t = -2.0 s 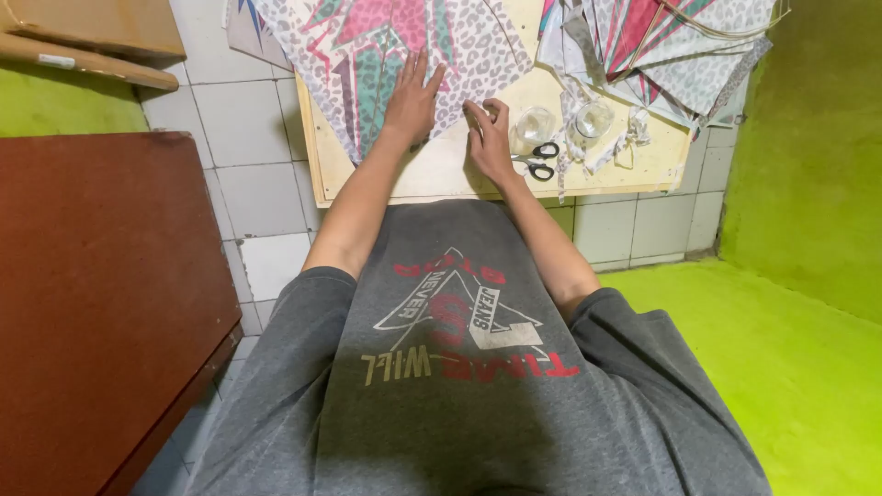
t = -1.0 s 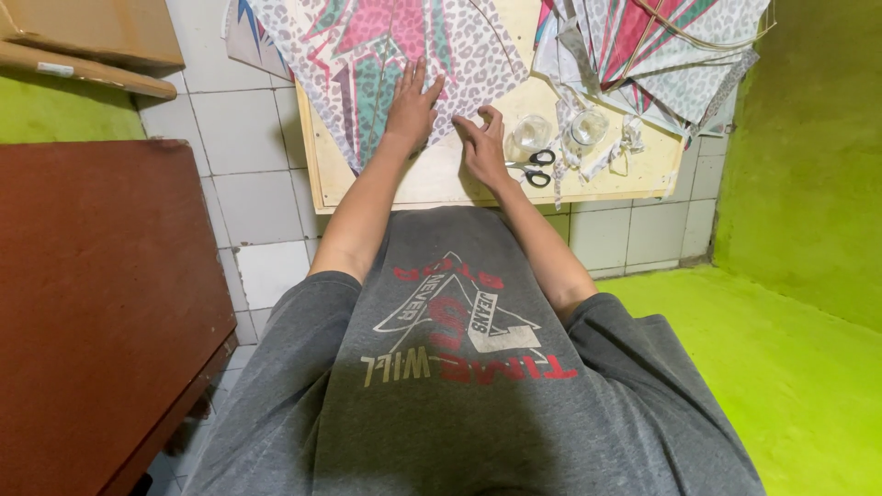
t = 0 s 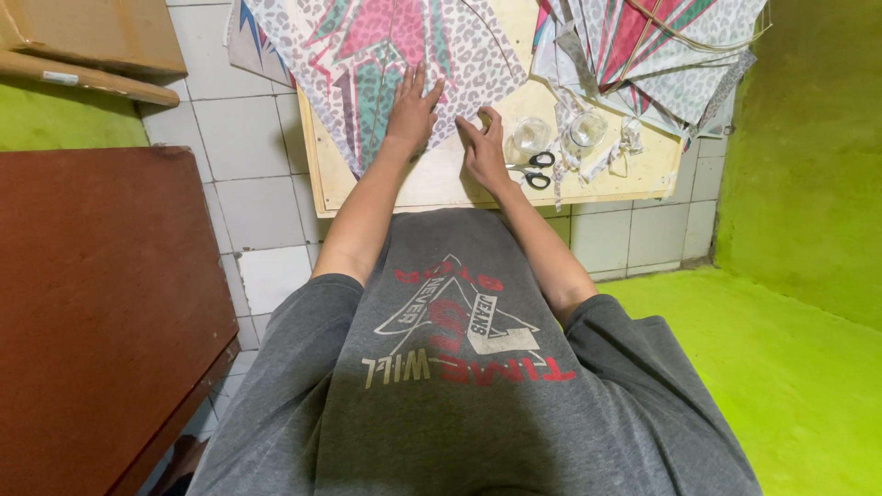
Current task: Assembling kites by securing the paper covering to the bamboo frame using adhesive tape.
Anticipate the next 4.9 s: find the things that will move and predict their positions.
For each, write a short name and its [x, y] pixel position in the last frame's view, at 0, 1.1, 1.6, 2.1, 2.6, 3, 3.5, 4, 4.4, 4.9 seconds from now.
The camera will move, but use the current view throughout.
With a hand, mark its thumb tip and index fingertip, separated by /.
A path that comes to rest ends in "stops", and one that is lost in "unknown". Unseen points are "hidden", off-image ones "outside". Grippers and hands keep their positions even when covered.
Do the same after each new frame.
left hand: [432, 114]/[442, 76] [432, 114]/[442, 77] [431, 114]/[440, 78] [421, 109]/[431, 82] [411, 114]/[423, 99] [426, 103]/[459, 69] [427, 101]/[460, 71] [433, 103]/[461, 71] [436, 103]/[461, 71] [440, 95]/[460, 77]
right hand: [472, 138]/[455, 118] [473, 138]/[449, 125] [469, 134]/[452, 122] [475, 129]/[471, 104] [487, 128]/[486, 107] [475, 131]/[475, 106] [475, 129]/[474, 104] [476, 132]/[463, 113] [480, 132]/[466, 112] [489, 120]/[485, 91]

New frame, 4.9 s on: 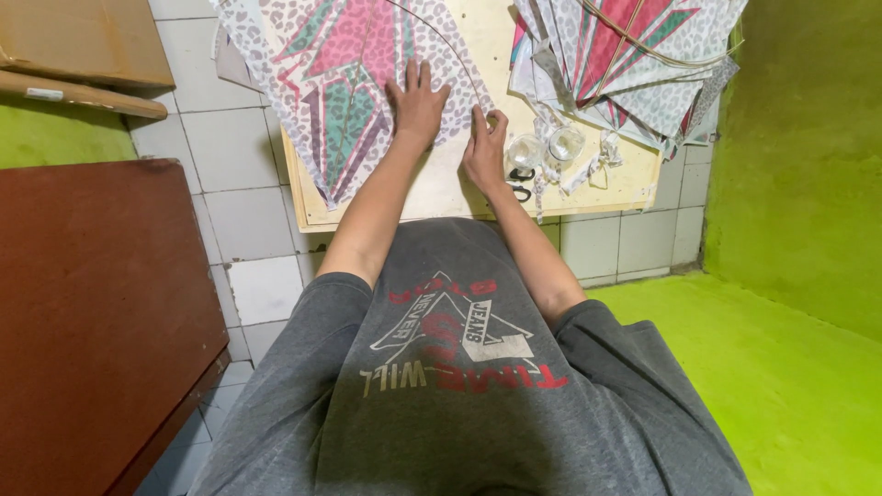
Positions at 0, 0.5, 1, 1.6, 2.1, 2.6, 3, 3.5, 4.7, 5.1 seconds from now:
left hand: [429, 108]/[448, 90] [429, 109]/[465, 74] [428, 109]/[465, 75] [428, 107]/[465, 75] [426, 110]/[464, 76] [423, 113]/[464, 76] [438, 111]/[474, 76] [446, 117]/[473, 76] stops

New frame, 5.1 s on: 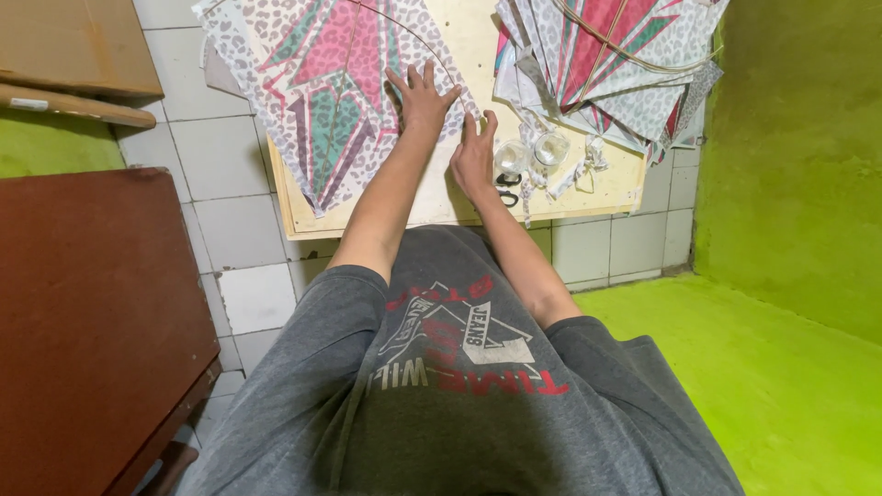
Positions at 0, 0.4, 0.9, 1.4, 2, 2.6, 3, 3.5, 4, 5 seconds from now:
leopard-print paper kite with pink and green design: [343, 72] [345, 71] [345, 72] [349, 74] [344, 72] [340, 71] [356, 60] [356, 53] [349, 57] [341, 106]
left hand: [434, 128]/[458, 85] [438, 129]/[460, 85] [437, 131]/[460, 86] [372, 85]/[396, 55] [259, 197]/[255, 193] [252, 114]/[242, 104] [254, 83]/[245, 79] [207, 21]/[192, 24] [195, 33]/[179, 27] [285, 218]/[256, 216]
right hand: [469, 142]/[466, 111] [470, 145]/[465, 115] [470, 147]/[467, 113] [456, 154]/[453, 125] [380, 131]/[353, 109] [383, 120]/[358, 86] [399, 110]/[382, 67] [378, 113]/[373, 66] [372, 147]/[347, 98] [376, 138]/[353, 110]

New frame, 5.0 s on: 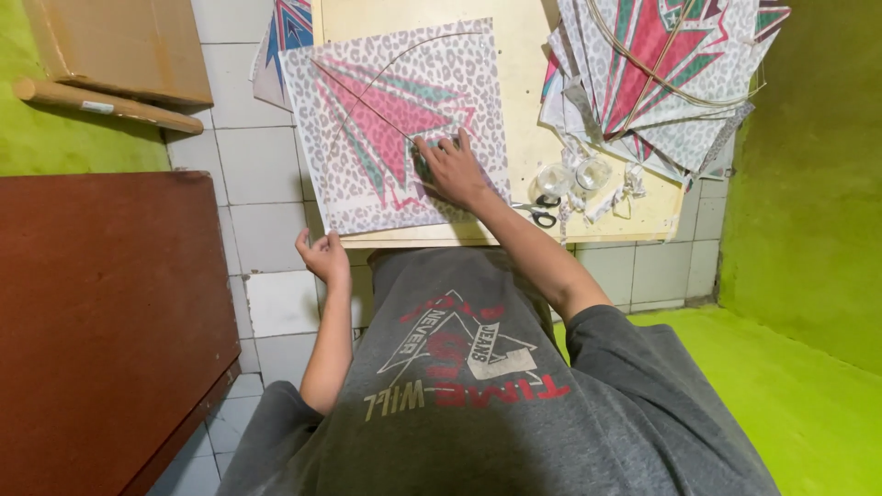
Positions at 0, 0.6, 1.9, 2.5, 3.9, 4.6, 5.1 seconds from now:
leopard-print paper kite with pink and green design: [400, 131] [398, 137] [416, 148] stops
left hand: [335, 232]/[308, 229] [336, 240]/[310, 246] [459, 78]/[462, 35] [470, 78]/[461, 42] [461, 83]/[463, 43] stops
right hand: [431, 163]/[415, 137] [457, 153]/[461, 125] [481, 72]/[477, 37] [481, 73]/[472, 37] [477, 65]/[480, 35] [475, 61]/[478, 33] [480, 57]/[485, 51]

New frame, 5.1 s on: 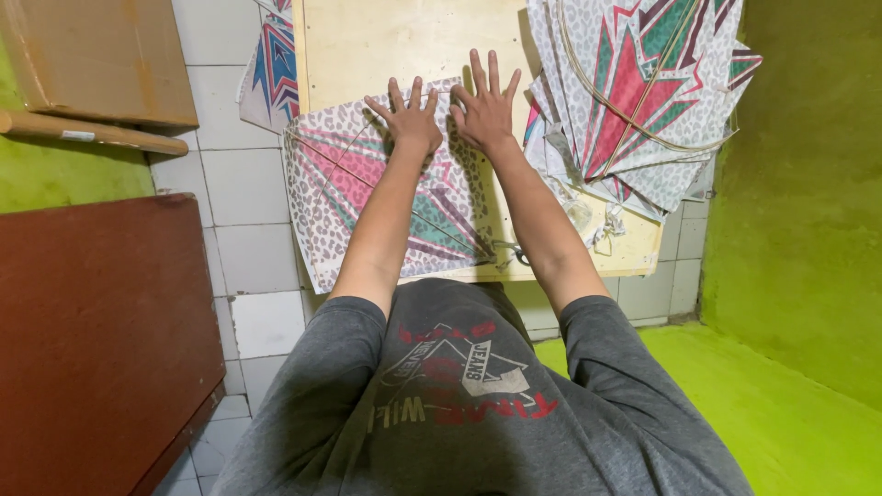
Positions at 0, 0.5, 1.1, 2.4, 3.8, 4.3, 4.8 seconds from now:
left hand: [432, 130]/[434, 89] [431, 132]/[433, 90] [436, 109]/[439, 74] [457, 179]/[479, 173] unknown
right hand: [450, 106]/[455, 99] [449, 104]/[451, 97] [480, 181]/[499, 152] [492, 211]/[500, 184] [474, 227]/[490, 201] stops

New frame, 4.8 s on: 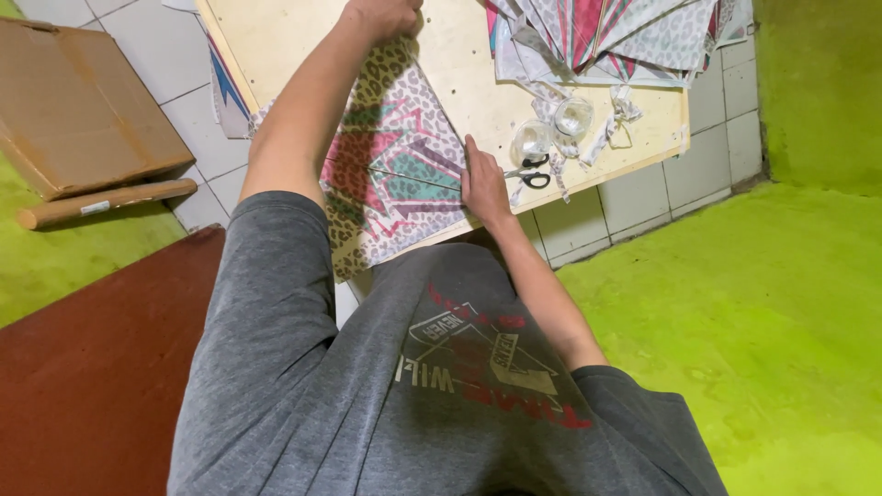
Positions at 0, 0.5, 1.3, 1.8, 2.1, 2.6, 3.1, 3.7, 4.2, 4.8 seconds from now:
left hand: [396, 29]/[400, 29] [380, 26]/[386, 18] [363, 11]/[376, 7] [358, 6]/[365, 7] [353, 17]/[368, 13] [345, 19]/[359, 17] [339, 27]/[352, 22] [402, 73]/[380, 33] [385, 54]/[361, 17] [386, 55]/[367, 18]
right hand: [462, 169]/[467, 136] [458, 170]/[464, 137] [459, 168]/[465, 134] [409, 147]/[376, 117] [412, 149]/[378, 119] [435, 137]/[435, 96] [428, 151]/[430, 116] [412, 161]/[420, 124] [409, 169]/[418, 129] [409, 172]/[417, 133]

